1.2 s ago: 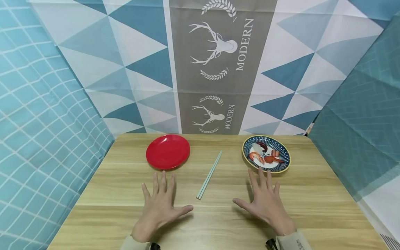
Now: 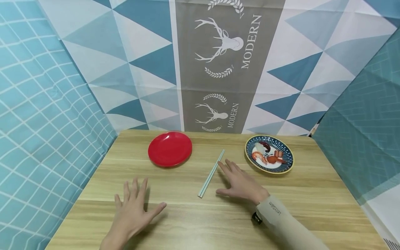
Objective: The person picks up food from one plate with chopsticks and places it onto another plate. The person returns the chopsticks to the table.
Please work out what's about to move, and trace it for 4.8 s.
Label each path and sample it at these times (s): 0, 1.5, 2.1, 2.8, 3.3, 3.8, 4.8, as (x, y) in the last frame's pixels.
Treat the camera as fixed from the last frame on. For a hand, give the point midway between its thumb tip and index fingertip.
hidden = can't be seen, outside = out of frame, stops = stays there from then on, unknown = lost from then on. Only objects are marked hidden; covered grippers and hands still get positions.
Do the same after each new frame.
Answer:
pair of pale green chopsticks: (211, 174) (211, 174) (208, 165) (233, 169) stops
left hand: (150, 192) (149, 191) (147, 193) (156, 187) (160, 173) (152, 165) (157, 165)
right hand: (214, 177) (200, 187) (203, 166) (228, 163) (225, 167) (226, 170) (229, 170)

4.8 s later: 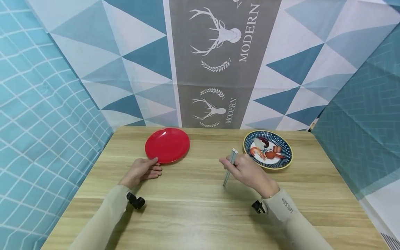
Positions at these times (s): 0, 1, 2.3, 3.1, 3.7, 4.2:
pair of pale green chopsticks: (230, 167) (230, 167) (235, 172) (262, 156) (284, 151) (297, 154)
right hand: (226, 168) (226, 169) (229, 177) (251, 159) (275, 149) (291, 149)

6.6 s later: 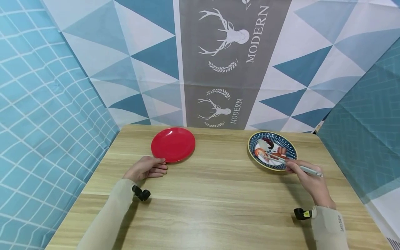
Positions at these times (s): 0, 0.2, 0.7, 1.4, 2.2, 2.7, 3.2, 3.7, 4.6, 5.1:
pair of pale green chopsticks: (291, 163) (290, 163) (287, 161) (291, 161) (296, 158) (298, 156) (297, 154) (290, 152) (280, 149) (277, 148)
orange and white shrimp: (261, 152) (261, 152) (258, 151) (261, 149) (265, 145) (266, 141) (264, 140) (257, 139) (248, 138) (245, 137)
right hand: (286, 164) (284, 165) (283, 160) (287, 159) (294, 156) (296, 153) (294, 151) (286, 150) (276, 147) (273, 145)

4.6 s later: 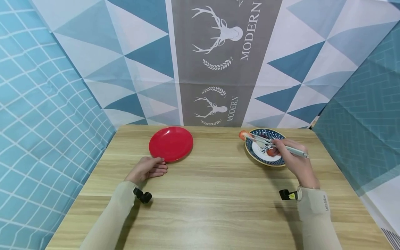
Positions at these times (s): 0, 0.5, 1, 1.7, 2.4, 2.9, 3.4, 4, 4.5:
pair of pale green chopsticks: (276, 145) (273, 144) (269, 143) (264, 143) (261, 144) (258, 143) (256, 144) (252, 144) (246, 144)
orange and white shrimp: (244, 135) (241, 134) (237, 134) (233, 134) (230, 135) (227, 135) (225, 135) (222, 136) (216, 138)
right hand: (272, 143) (269, 142) (265, 142) (260, 141) (256, 141) (253, 143) (251, 143) (246, 144) (241, 145)

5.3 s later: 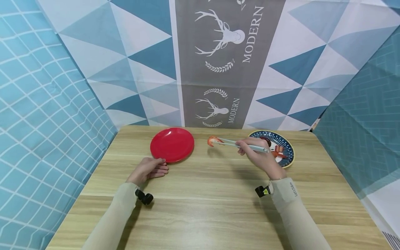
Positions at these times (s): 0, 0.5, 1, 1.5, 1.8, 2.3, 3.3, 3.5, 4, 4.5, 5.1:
pair of pale green chopsticks: (241, 145) (236, 146) (231, 146) (229, 146) (228, 147) (226, 146) (220, 147) (220, 147) (217, 148) (216, 148) (213, 149)
orange and white shrimp: (212, 140) (210, 141) (206, 143) (204, 144) (203, 143) (201, 144) (197, 145) (196, 146) (194, 147) (193, 145) (190, 146)
right hand: (234, 146) (231, 148) (226, 148) (224, 149) (222, 149) (220, 148) (214, 149) (213, 149) (211, 150) (209, 149) (206, 150)

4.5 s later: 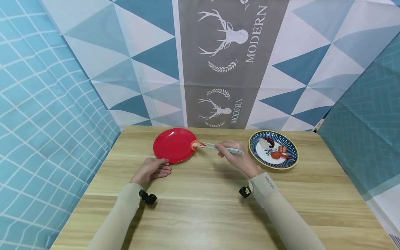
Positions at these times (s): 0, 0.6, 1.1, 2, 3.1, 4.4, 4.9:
pair of pale green chopsticks: (219, 148) (216, 149) (213, 150) (205, 149) (201, 151) stops
orange and white shrimp: (196, 145) (193, 146) (190, 147) (183, 148) (180, 150) stops
right hand: (212, 149) (209, 150) (206, 151) (200, 151) (195, 153) stops

